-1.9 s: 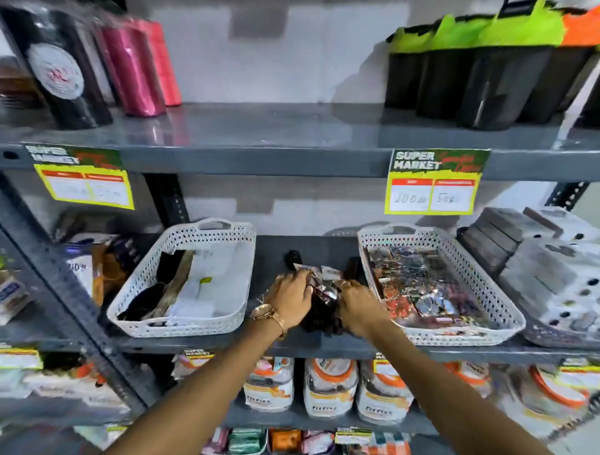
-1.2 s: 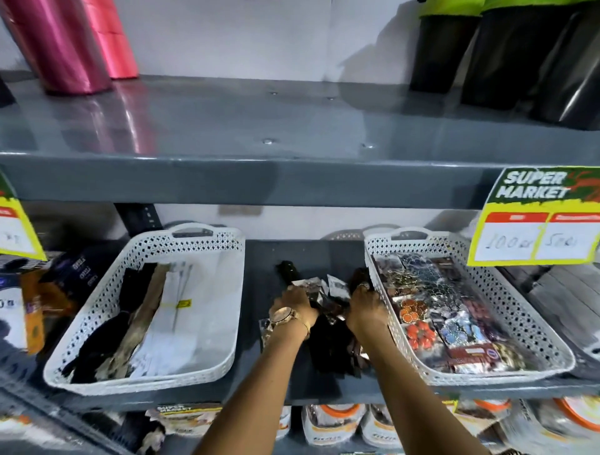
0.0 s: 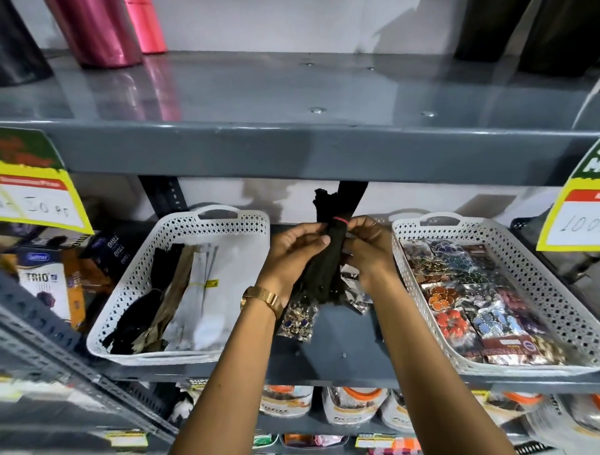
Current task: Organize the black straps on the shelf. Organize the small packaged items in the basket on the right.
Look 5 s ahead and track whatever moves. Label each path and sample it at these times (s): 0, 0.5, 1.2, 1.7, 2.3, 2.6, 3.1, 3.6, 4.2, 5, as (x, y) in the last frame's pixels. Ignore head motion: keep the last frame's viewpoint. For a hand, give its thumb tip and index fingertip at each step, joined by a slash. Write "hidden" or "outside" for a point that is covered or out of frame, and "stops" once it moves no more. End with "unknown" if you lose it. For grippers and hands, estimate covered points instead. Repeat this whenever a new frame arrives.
black strap bundle with red band: (330, 251) (310, 252) (280, 259) (313, 293) (310, 304) (309, 287) stops
dark brown strap bundle: (326, 246) (299, 249) (271, 271) (297, 299) (283, 289) (287, 277) stops
clear packet of metallic buttons: (298, 320) (298, 320) (321, 307) (346, 309) (360, 310) (360, 318) (366, 315) (371, 320) (366, 316) (366, 316)
shiny clear packet of small buttons: (407, 328) (407, 328) (407, 328) (407, 328) (407, 328) (402, 316) (398, 317) (404, 324) (420, 312) hidden
small packet with white label: (369, 271) (369, 271) (369, 271) (369, 271) (369, 271) (383, 270) (390, 277) (390, 277) (393, 284) (425, 247)
left hand: (324, 240)/(329, 229) (315, 227)/(315, 228) (287, 233)/(286, 239) (318, 276)/(312, 274) (338, 274)/(330, 254) (387, 309)/(388, 271) (377, 282)/(368, 256) (394, 287)/(386, 256) (396, 285)/(392, 279) (421, 233)/(431, 235)
right hand: (336, 244)/(343, 231) (323, 245)/(322, 232) (313, 302)/(316, 270) (331, 286)/(337, 262) (404, 295)/(395, 280) (386, 334)/(393, 314) (389, 340)/(403, 303) (383, 345)/(406, 312) (412, 322)/(409, 319) (529, 312)/(524, 318)

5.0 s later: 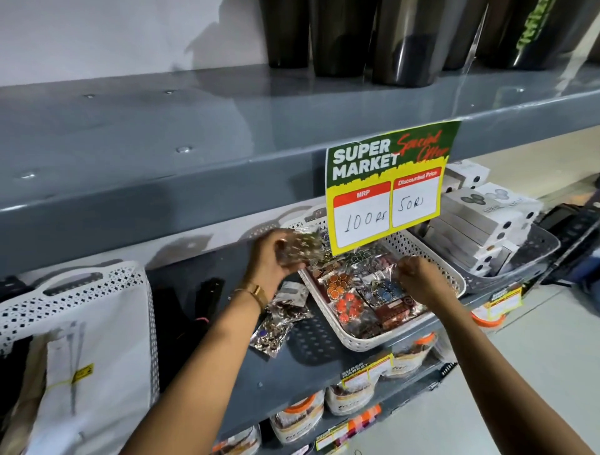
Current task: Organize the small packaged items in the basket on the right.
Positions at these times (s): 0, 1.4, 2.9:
left hand: (294, 236)/(303, 236) (361, 302)/(351, 298) (338, 256)/(333, 244)
right hand: (400, 272)/(398, 278) (398, 277)/(397, 277) (376, 241)/(373, 245)

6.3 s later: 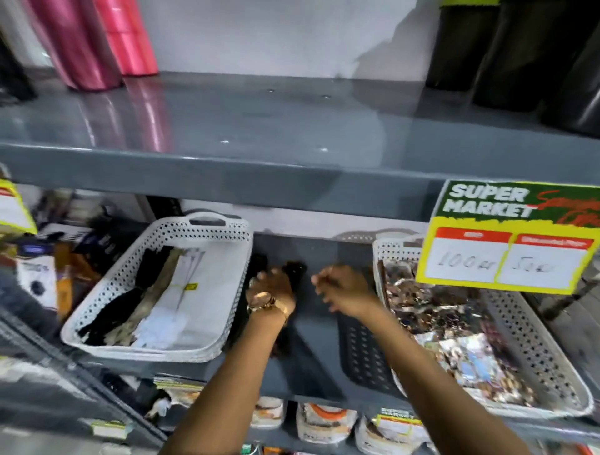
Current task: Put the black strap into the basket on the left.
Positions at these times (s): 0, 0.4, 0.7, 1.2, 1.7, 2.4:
black strap bundle with red band: (286, 300) (284, 317) (310, 315) (329, 318) (248, 262) (206, 306)
dark brown strap bundle: (265, 305) (261, 307) (269, 308) (291, 313) (221, 265) (188, 322)
left hand: (281, 289)/(269, 272) (292, 308)/(285, 278) (285, 299)/(273, 281) (291, 300)/(291, 291) (215, 241)/(220, 223) (196, 290)/(200, 284)
right hand: (325, 281)/(326, 292) (281, 275)/(286, 299) (304, 294)/(315, 302) (340, 288)/(327, 299) (258, 249)/(253, 235) (214, 297)/(221, 288)

